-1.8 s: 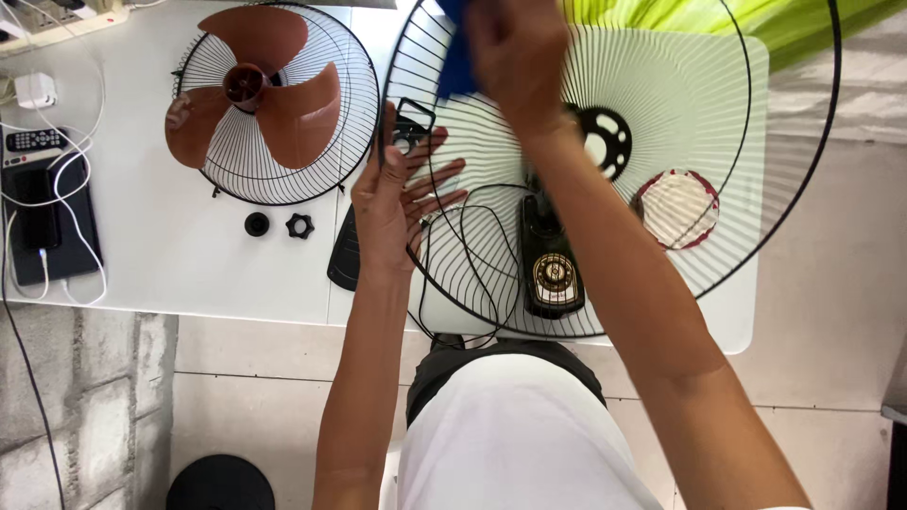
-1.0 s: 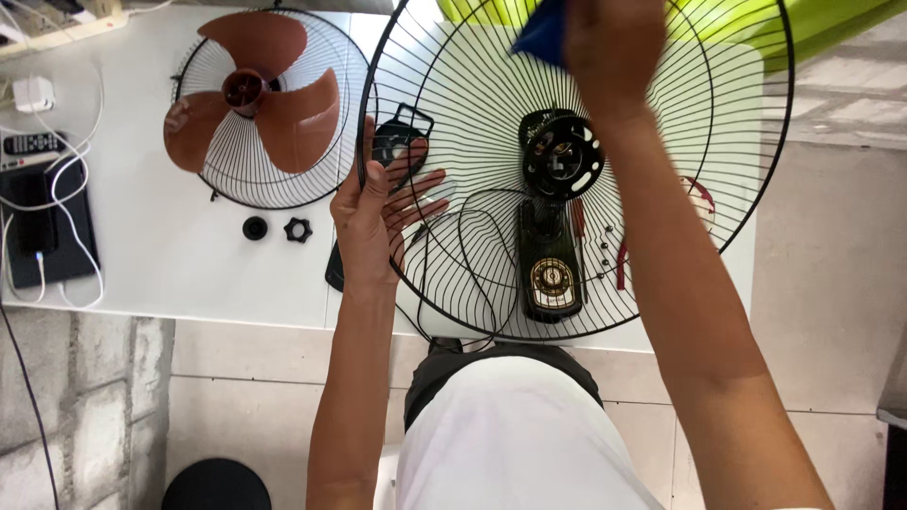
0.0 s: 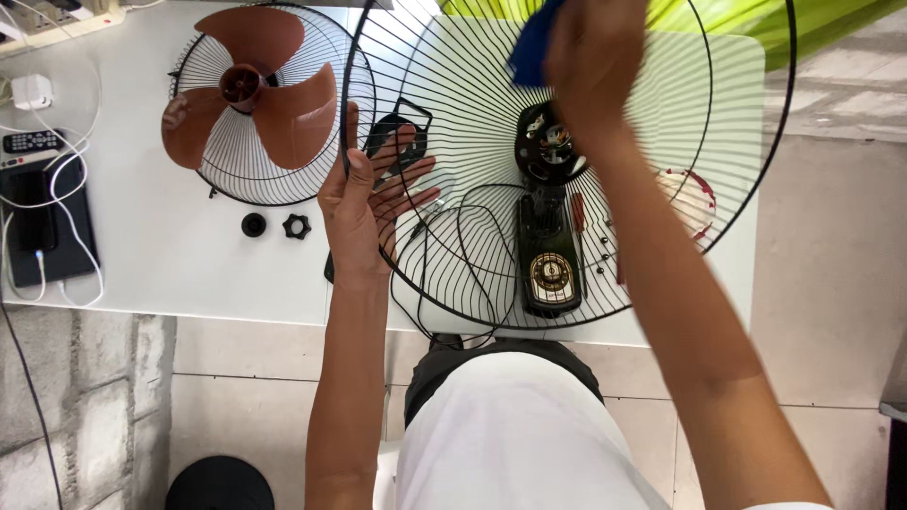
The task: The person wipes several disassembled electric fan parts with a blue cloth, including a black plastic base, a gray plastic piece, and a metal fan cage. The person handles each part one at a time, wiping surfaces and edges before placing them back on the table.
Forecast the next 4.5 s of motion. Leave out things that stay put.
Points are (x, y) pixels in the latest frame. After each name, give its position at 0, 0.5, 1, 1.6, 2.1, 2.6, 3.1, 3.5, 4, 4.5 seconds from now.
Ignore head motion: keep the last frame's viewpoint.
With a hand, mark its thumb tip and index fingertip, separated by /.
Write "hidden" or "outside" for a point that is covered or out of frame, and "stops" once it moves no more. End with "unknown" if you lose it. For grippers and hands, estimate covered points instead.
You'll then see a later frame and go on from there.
black wire fan cage: (558, 139) (537, 120) (515, 102) (489, 126) (507, 114) (527, 124) (526, 133) (528, 126) (549, 139) (556, 160)
blue cloth: (534, 45) (453, 205) (452, 260) (607, 175) (474, 222) (453, 203) (579, 105) (514, 174) (424, 130) (608, 69)
left hand: (354, 150)/(358, 106) (327, 148)/(356, 122) (298, 145)/(322, 110) (280, 160)/(290, 117) (301, 158)/(325, 125) (322, 159)/(355, 133) (331, 159)/(365, 141) (330, 152)/(359, 127) (351, 161)/(357, 120) (369, 168)/(373, 129)
right hand: (550, 27)/(549, 17) (472, 220)/(450, 209) (483, 277)/(460, 255) (630, 190)/(615, 165) (496, 243)/(472, 227) (459, 223)/(443, 208) (601, 116)/(599, 72) (542, 184)/(517, 162) (442, 140)/(423, 124) (636, 74)/(623, 17)

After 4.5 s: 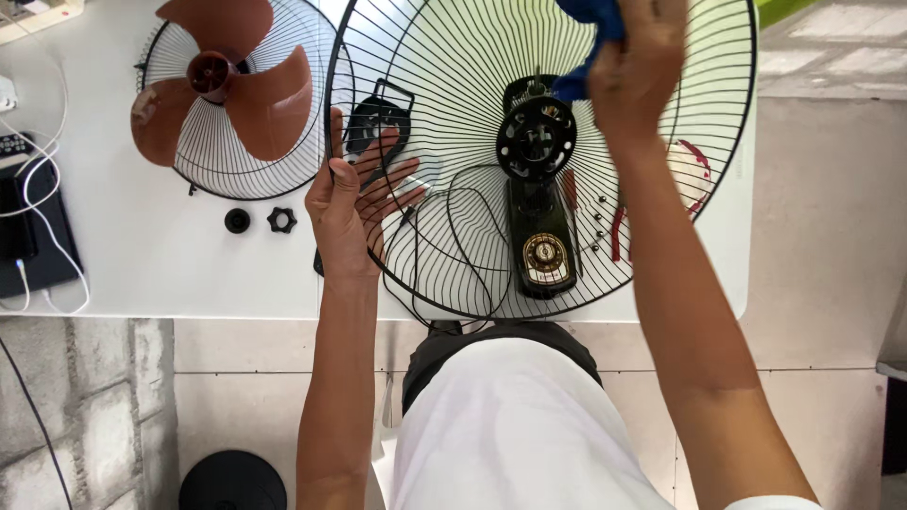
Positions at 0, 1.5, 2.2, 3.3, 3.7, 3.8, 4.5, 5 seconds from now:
black wire fan cage: (537, 136) (538, 142) (526, 146) (493, 100) (501, 102) (511, 114) (554, 136) (529, 117)
blue cloth: (588, 35) outside outside (510, 262) (608, 110) (621, 53) (535, 23) (598, 151)
left hand: (339, 157)/(343, 114) (351, 160)/(350, 121) (344, 154)/(348, 114) (284, 128)/(322, 104) (290, 134)/(330, 113) (299, 132)/(340, 113) (361, 133)/(364, 90) (335, 122)/(336, 80)
right hand: (618, 39)/outside outside outside (550, 268)/(519, 269) (634, 103)/(607, 96) (650, 64)/(627, 44) (555, 38)/(535, 17) (618, 178)/(620, 128)

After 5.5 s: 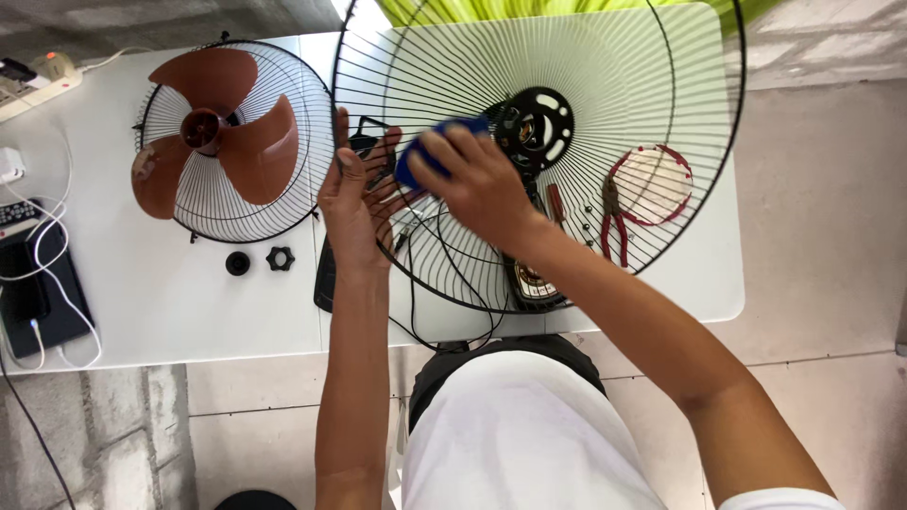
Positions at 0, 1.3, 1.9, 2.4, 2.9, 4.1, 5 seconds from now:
black wire fan cage: (537, 127) (527, 124) (502, 116) (524, 128) (525, 119) (510, 127) (516, 149)
blue cloth: (432, 150) (554, 67) (574, 97) (474, 85) (546, 177) (573, 160) (690, 91)
left hand: (345, 148)/(349, 111) (330, 149)/(333, 112) (302, 153)/(338, 131) (332, 158)/(333, 117) (335, 144)/(340, 108) (302, 147)/(354, 139) (315, 163)/(335, 128)
right hand: (435, 169)/(418, 150) (559, 99)/(513, 58) (586, 139)/(556, 85) (495, 89)/(447, 78) (556, 210)/(518, 156) (606, 182)/(564, 208) (772, 38)/(733, 33)

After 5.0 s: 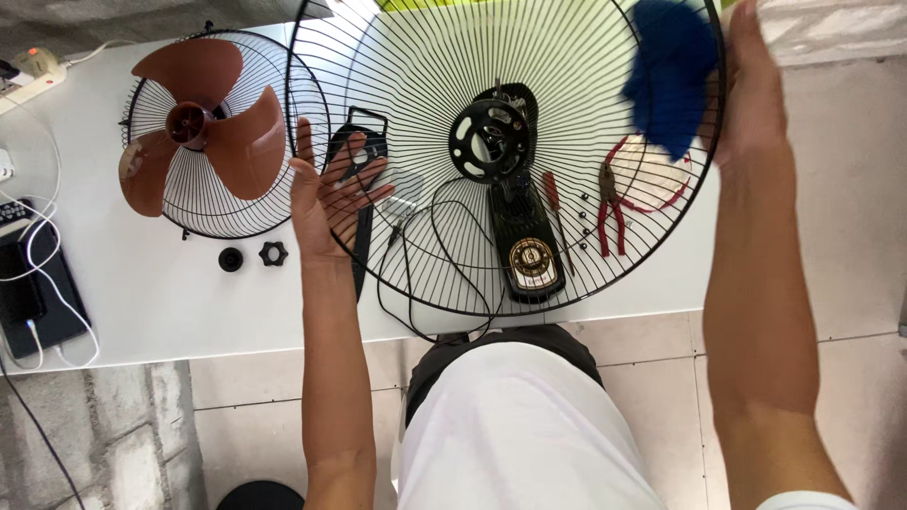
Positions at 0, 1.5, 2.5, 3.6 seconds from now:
black wire fan cage: (496, 139) (378, 156) (424, 190) (428, 183)
blue cloth: (670, 74) (437, 255) hidden (527, 50)
left hand: (293, 161)/(314, 125) (368, 217)/(327, 147) (324, 293)/(328, 227) (310, 319)/(307, 269)
right hand: (751, 15)/(712, 12) (451, 281)/(448, 230) unknown

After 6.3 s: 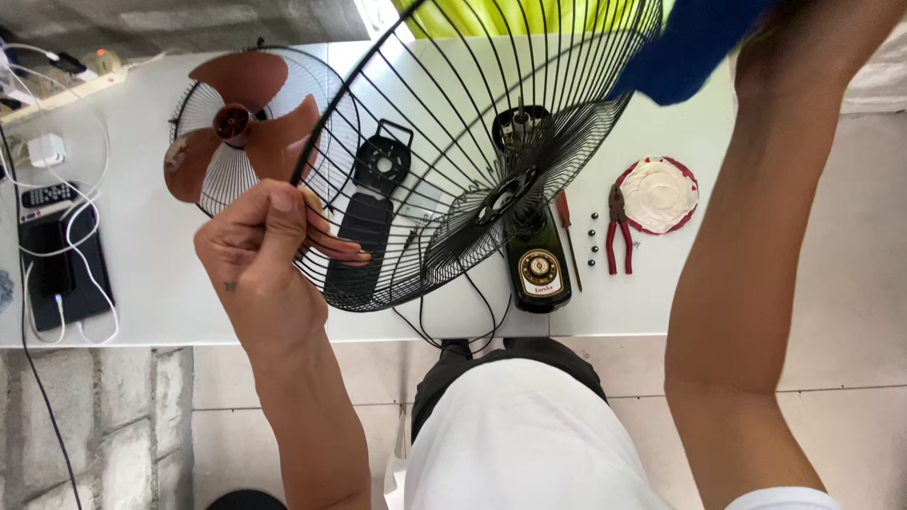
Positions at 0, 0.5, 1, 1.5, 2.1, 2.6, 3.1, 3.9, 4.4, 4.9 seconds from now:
black wire fan cage: (475, 149) (469, 155) (452, 159) (452, 165) (449, 167) (480, 162) (466, 156) (483, 157) (495, 145) (482, 151)
blue cloth: (690, 47) (722, 112) (678, 136) (567, 81) (575, 72) (679, 59) (647, 51) hidden hidden (598, 29)
left hand: (280, 183)/(318, 200) (275, 188)/(311, 210) (253, 187)/(293, 216) (280, 198)/(317, 220) (318, 196)/(346, 225) (292, 209)/(328, 235) (260, 223)/(300, 249) (268, 269)/(311, 270) (311, 220)/(330, 197) (362, 117)/(383, 188)
right hand: outside (749, 50)/(764, 42) (682, 97)/(710, 70) (522, 87)/(547, 23) (546, 63)/(599, 10) (676, 45)/(678, 47) (657, 21)/(651, 37) unknown

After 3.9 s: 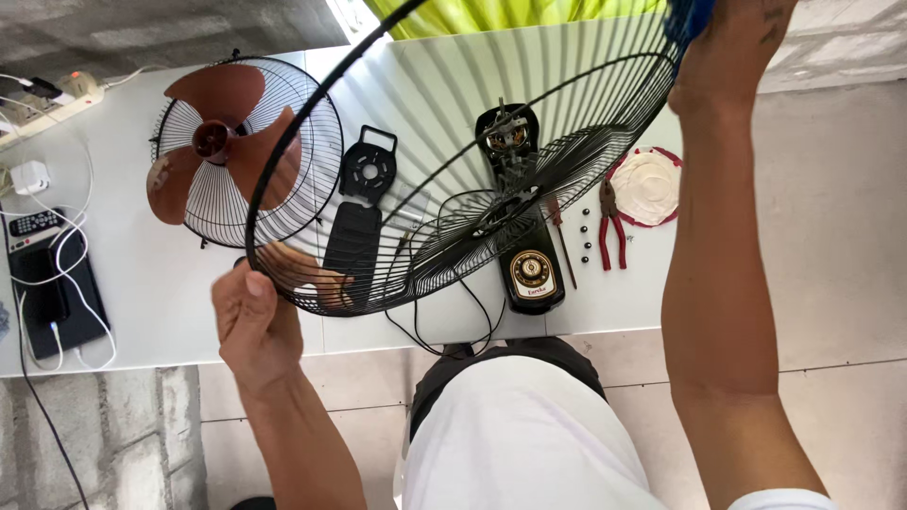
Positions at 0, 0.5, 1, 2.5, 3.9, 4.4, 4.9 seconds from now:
black wire fan cage: (461, 156) (460, 145) (442, 153) (445, 146) (424, 141) stops
blue cloth: hidden hidden (556, 21) (633, 83) (588, 34) (609, 98) (573, 58)
left hand: (251, 280)/(295, 278) (278, 231)/(300, 206) (312, 128)/(347, 196) (236, 180)/(295, 229) (209, 178)/(272, 220) (189, 164)/(259, 209) (260, 165)/(319, 202)

